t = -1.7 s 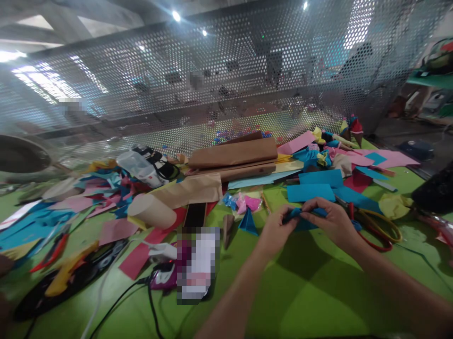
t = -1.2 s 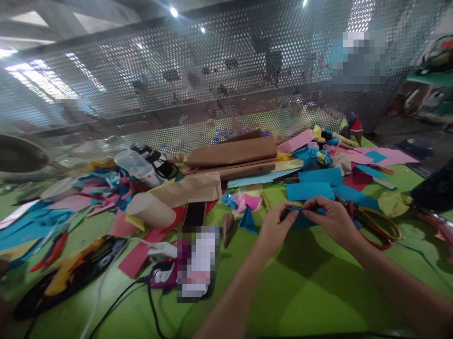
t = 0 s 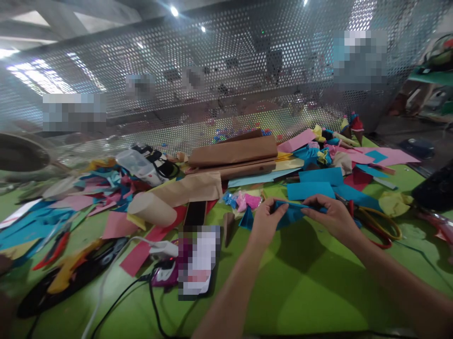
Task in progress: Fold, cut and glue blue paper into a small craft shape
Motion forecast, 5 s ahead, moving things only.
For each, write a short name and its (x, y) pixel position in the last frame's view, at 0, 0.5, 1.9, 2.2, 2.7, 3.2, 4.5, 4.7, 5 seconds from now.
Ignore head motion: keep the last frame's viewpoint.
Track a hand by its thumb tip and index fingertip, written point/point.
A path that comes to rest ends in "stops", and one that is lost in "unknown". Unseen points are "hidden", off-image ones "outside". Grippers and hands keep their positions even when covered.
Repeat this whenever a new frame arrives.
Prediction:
folded blue paper: (290, 214) (292, 217) (297, 221) (295, 222) (298, 224) stops
left hand: (288, 204)/(287, 205) (292, 207)/(289, 205) (299, 215)/(294, 213) (298, 214)/(293, 211) (296, 214)/(296, 213) (298, 216)/(297, 214) (299, 216)/(292, 214) (298, 215)/(291, 213) (301, 217)/(296, 216)
right hand: (301, 208)/(303, 207) (312, 196)/(308, 205) (305, 208)/(307, 201) (303, 210)/(305, 200) (305, 204)/(305, 204) (306, 204)/(307, 205) (317, 204)/(317, 200) (319, 198)/(314, 196) (307, 203)/(312, 209)

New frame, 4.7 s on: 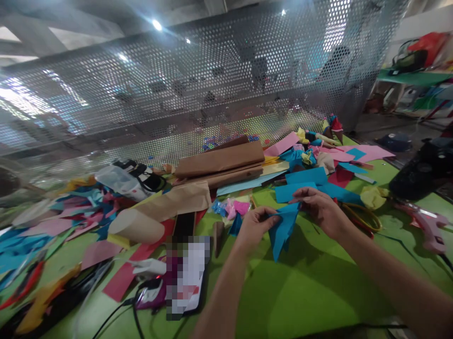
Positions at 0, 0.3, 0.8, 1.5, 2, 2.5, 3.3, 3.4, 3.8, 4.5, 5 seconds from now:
folded blue paper: (284, 226) (285, 228) (282, 227) (280, 226) (281, 217) (285, 218) (291, 218) (290, 217) (284, 210) (281, 211) (285, 215)
left hand: (283, 218)/(278, 216) (286, 219)/(282, 218) (282, 214)/(279, 214) (280, 216)/(281, 209) (277, 210)/(275, 219) (280, 214)/(278, 223) (282, 214)/(283, 218) (281, 213)/(282, 216) (274, 205)/(270, 201) (277, 209)/(280, 214) (284, 214)/(287, 215)
right hand: (301, 199)/(297, 197) (290, 205)/(297, 210) (290, 208)/(293, 208) (287, 210)/(293, 213) (288, 208)/(291, 207) (287, 209)/(290, 208) (290, 206)/(293, 206) (289, 205)/(293, 205) (291, 205)/(297, 204) (288, 208)/(293, 210) (288, 208)/(294, 212)

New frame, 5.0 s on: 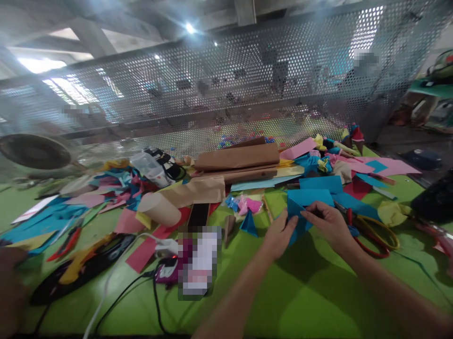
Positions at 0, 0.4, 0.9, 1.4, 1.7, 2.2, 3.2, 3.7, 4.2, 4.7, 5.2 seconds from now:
folded blue paper: (297, 218) (297, 218) (303, 219) (312, 225) (313, 226) (290, 205) (290, 210) (291, 212) (291, 224) (287, 222) (282, 216)
left hand: (297, 216)/(299, 218) (295, 216)/(299, 219) (305, 224)/(305, 222) (305, 230)/(305, 233) (308, 230)/(305, 234) (288, 210)/(287, 220) (294, 212)/(294, 210) (297, 214)/(295, 217) (290, 214)/(293, 210) (283, 207)/(287, 210) (276, 203)/(279, 205)
right hand: (301, 212)/(306, 216) (298, 212)/(306, 217) (301, 210)/(310, 215) (307, 205)/(318, 214) (308, 204)/(315, 214) (301, 211)/(307, 222) (301, 212)/(310, 220) (302, 210)/(306, 215) (301, 218)/(298, 219) (300, 216)/(302, 220) (302, 211)/(304, 216)

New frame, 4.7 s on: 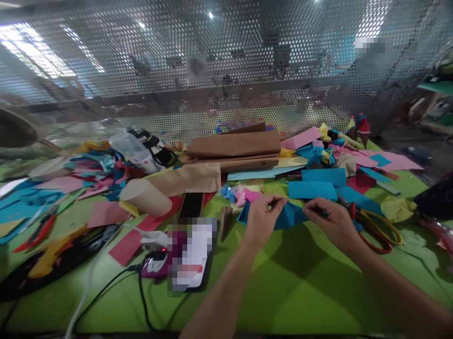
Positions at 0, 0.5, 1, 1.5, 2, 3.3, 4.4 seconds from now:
left hand: (287, 200)/(290, 203) (279, 195)/(281, 197) (277, 194)/(279, 196) (287, 200)/(287, 203) (294, 208)/(293, 209) (293, 209)/(295, 207) (286, 205)/(296, 206)
right hand: (303, 210)/(305, 214) (307, 205)/(308, 210) (312, 201)/(307, 197) (308, 203)/(307, 207) (305, 208)/(305, 208) (307, 208)/(305, 200) (307, 210)/(304, 208)

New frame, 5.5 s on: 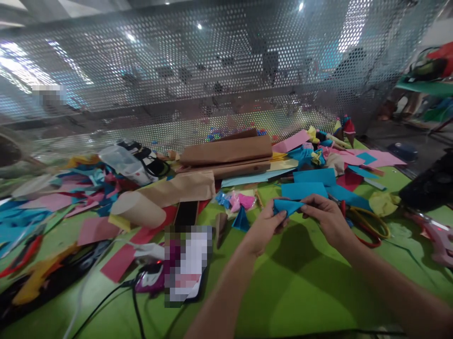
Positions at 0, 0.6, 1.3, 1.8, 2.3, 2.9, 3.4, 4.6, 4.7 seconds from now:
folded blue paper: (287, 207) (287, 206) (287, 206) (286, 206) (284, 208) (287, 201) (292, 207) (298, 214) (298, 212)
left hand: (290, 211)/(289, 202) (290, 211)/(287, 200) (291, 211)/(290, 203) (290, 211)/(287, 201) (286, 212)/(283, 196) (290, 208)/(291, 207) (288, 211)/(291, 220) stops
right hand: (300, 206)/(300, 206) (300, 202)/(302, 209) (301, 205)/(300, 205) (303, 204)/(301, 207) (297, 208)/(299, 212) (293, 215)/(300, 215) (296, 210)/(297, 205) (301, 204)/(300, 202) (302, 202)/(302, 200)

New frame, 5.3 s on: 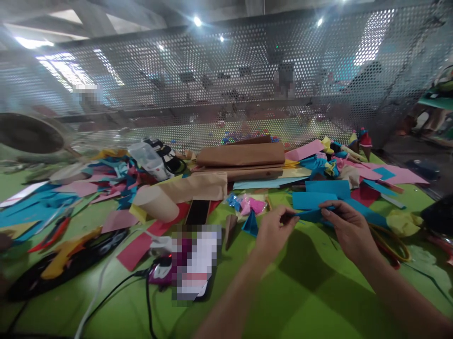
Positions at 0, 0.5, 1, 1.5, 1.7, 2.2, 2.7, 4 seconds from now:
folded blue paper: (311, 216) (301, 217) (299, 220) (301, 221) (304, 222) (314, 216) (314, 214) (299, 216)
right hand: (322, 210)/(322, 206) (305, 222)/(305, 219) (304, 224)/(307, 227) (303, 226)/(305, 228) (306, 223)/(306, 214) (323, 207)/(325, 206) (328, 205)/(330, 203) (305, 222)/(311, 229)

